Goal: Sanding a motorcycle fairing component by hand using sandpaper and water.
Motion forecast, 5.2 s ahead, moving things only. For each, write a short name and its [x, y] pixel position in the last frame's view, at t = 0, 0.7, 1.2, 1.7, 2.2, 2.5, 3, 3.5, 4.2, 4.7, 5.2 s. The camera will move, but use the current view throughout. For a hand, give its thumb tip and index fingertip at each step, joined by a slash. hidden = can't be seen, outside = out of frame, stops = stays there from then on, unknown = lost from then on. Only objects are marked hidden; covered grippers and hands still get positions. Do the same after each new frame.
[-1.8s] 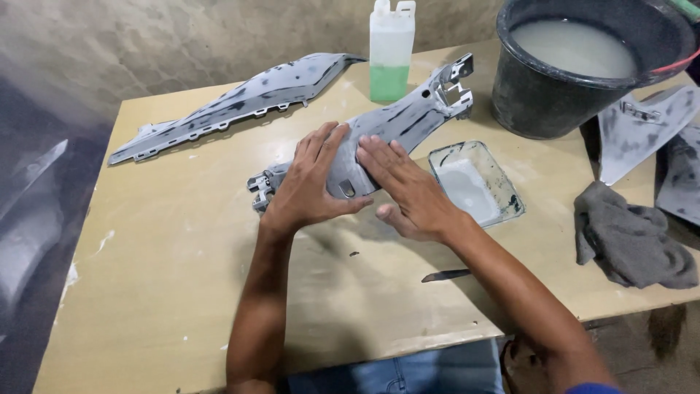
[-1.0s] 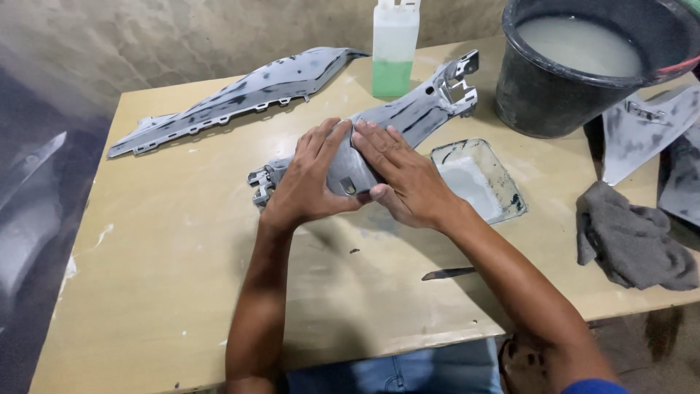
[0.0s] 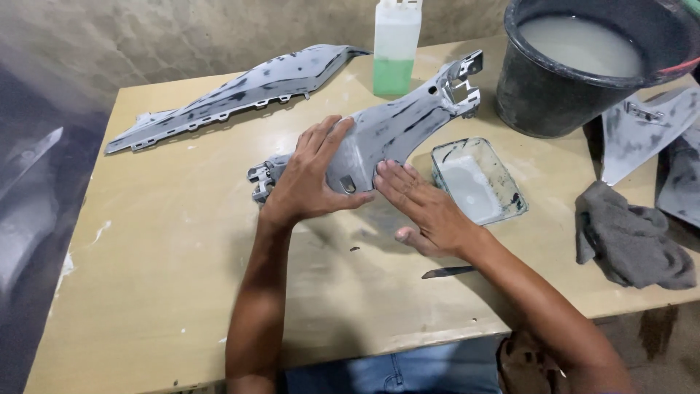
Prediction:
small folded piece of sandpaper: [383, 174] [385, 176] [366, 149] [364, 134] [409, 173] [455, 171] [453, 170] [367, 129] [371, 134] [373, 150] [376, 166]
right hand: [397, 239]/[374, 182] [396, 243]/[374, 185] [382, 209]/[359, 152] [375, 179]/[355, 135] [418, 186]/[406, 176] [455, 181]/[463, 177] [466, 180]/[450, 170] [378, 160]/[360, 135] [378, 199]/[361, 139] [378, 220]/[363, 155] [382, 230]/[366, 174]

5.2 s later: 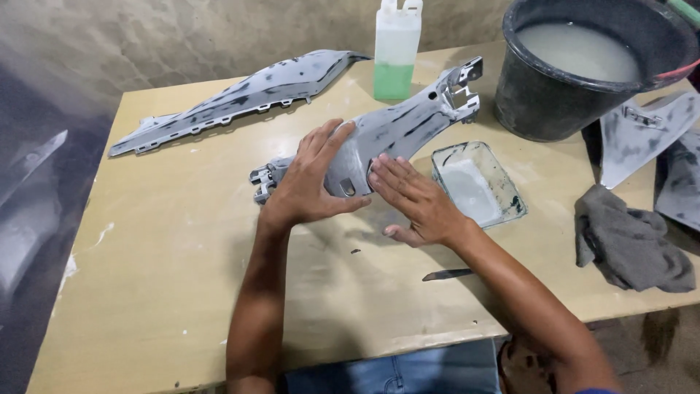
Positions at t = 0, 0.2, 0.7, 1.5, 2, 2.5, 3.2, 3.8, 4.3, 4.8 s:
small folded piece of sandpaper: [376, 170] [390, 147] [379, 166] [377, 170] [385, 150] [372, 159] [375, 167] [375, 134] [370, 152] [372, 151]
right hand: [383, 233]/[367, 178] [390, 205]/[381, 149] [379, 228]/[367, 173] [382, 234]/[368, 178] [388, 202]/[376, 152] [378, 219]/[363, 166] [384, 226]/[366, 175] [381, 191]/[366, 134] [375, 221]/[360, 158] [379, 212]/[363, 154]

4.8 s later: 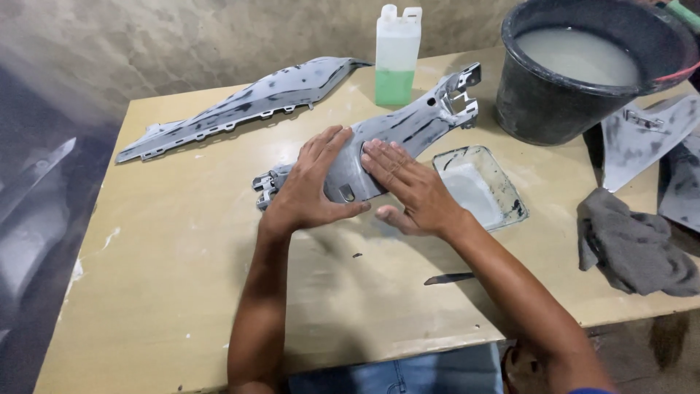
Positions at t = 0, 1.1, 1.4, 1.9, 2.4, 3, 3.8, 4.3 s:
small folded piece of sandpaper: [370, 154] [374, 149] [421, 116] [372, 154] [372, 154] [375, 171] [367, 161] [368, 161]
right hand: [377, 216]/[361, 158] [381, 203]/[366, 151] [411, 154]/[413, 113] [378, 216]/[364, 157] [375, 221]/[361, 158] [379, 234]/[365, 178] [373, 219]/[357, 166] [374, 219]/[359, 165]

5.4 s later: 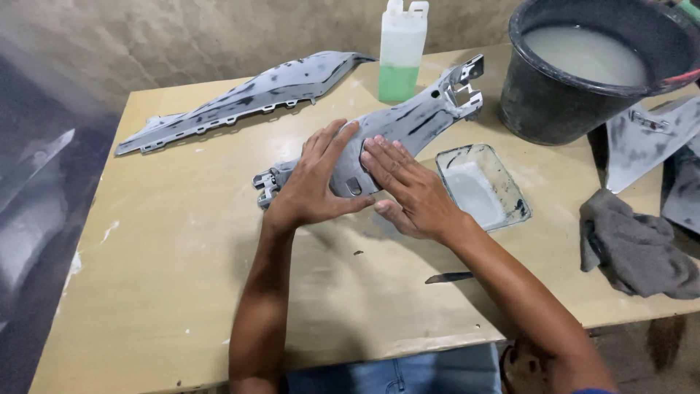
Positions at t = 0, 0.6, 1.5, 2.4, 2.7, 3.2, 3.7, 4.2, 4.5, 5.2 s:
small folded piece of sandpaper: [369, 151] [376, 159] [385, 169] [398, 159] [393, 168] [404, 169] [406, 172] [407, 173] [396, 180] [399, 178]
right hand: [375, 208]/[359, 156] [380, 220]/[367, 163] [385, 232]/[375, 173] [398, 218]/[389, 160] [392, 202]/[383, 176] [410, 186]/[392, 172] [412, 184]/[401, 175] [410, 184]/[401, 177] [400, 189]/[388, 182] [405, 189]/[393, 181]

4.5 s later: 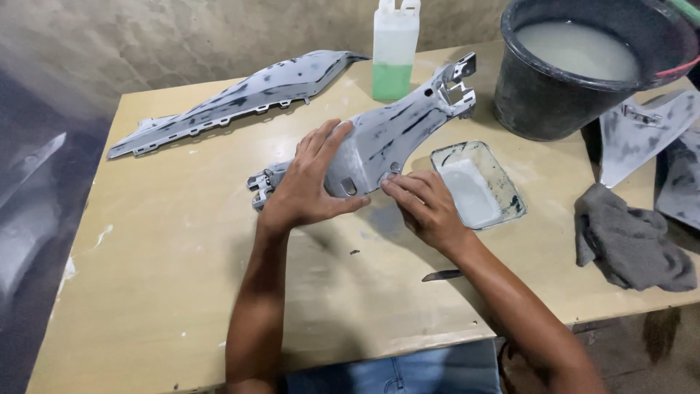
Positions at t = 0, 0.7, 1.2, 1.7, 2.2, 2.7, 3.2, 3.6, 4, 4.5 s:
small folded piece of sandpaper: [389, 181] [393, 178] [386, 182] [382, 185] [374, 185] [375, 184] [387, 179] [390, 169] [393, 162] [385, 171]
right hand: [394, 189]/[382, 183] [399, 189]/[387, 181] [391, 192]/[376, 184] [388, 195]/[374, 188] [386, 196]/[370, 188] [386, 195]/[370, 187] [398, 191]/[379, 180] [401, 179]/[383, 169] [403, 170]/[386, 161] [394, 185]/[378, 176]

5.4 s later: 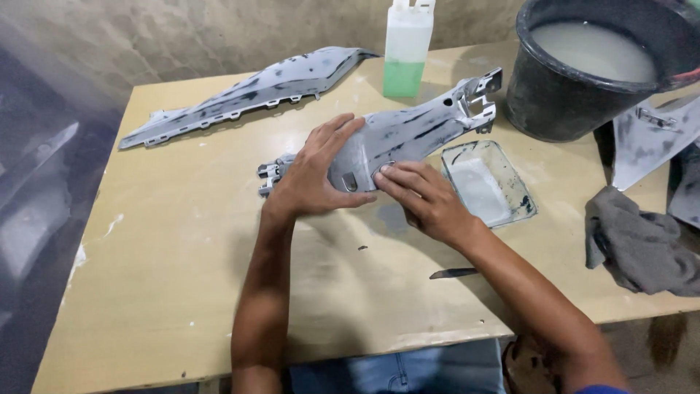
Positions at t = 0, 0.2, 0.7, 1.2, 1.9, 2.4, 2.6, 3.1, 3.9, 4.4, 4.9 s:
small folded piece of sandpaper: [382, 173] [385, 152] [378, 162] [380, 166] [380, 159] [382, 165] [375, 146] [376, 174] [380, 170] [379, 152] [377, 146]
right hand: [391, 185]/[375, 178] [395, 167]/[377, 157] [389, 172]/[372, 160] [390, 178]/[374, 166] [391, 171]/[375, 159] [391, 175]/[377, 165] [385, 161]/[369, 148] [385, 188]/[368, 181] [387, 184]/[373, 176] [387, 166]/[372, 157] [385, 162]/[369, 150]

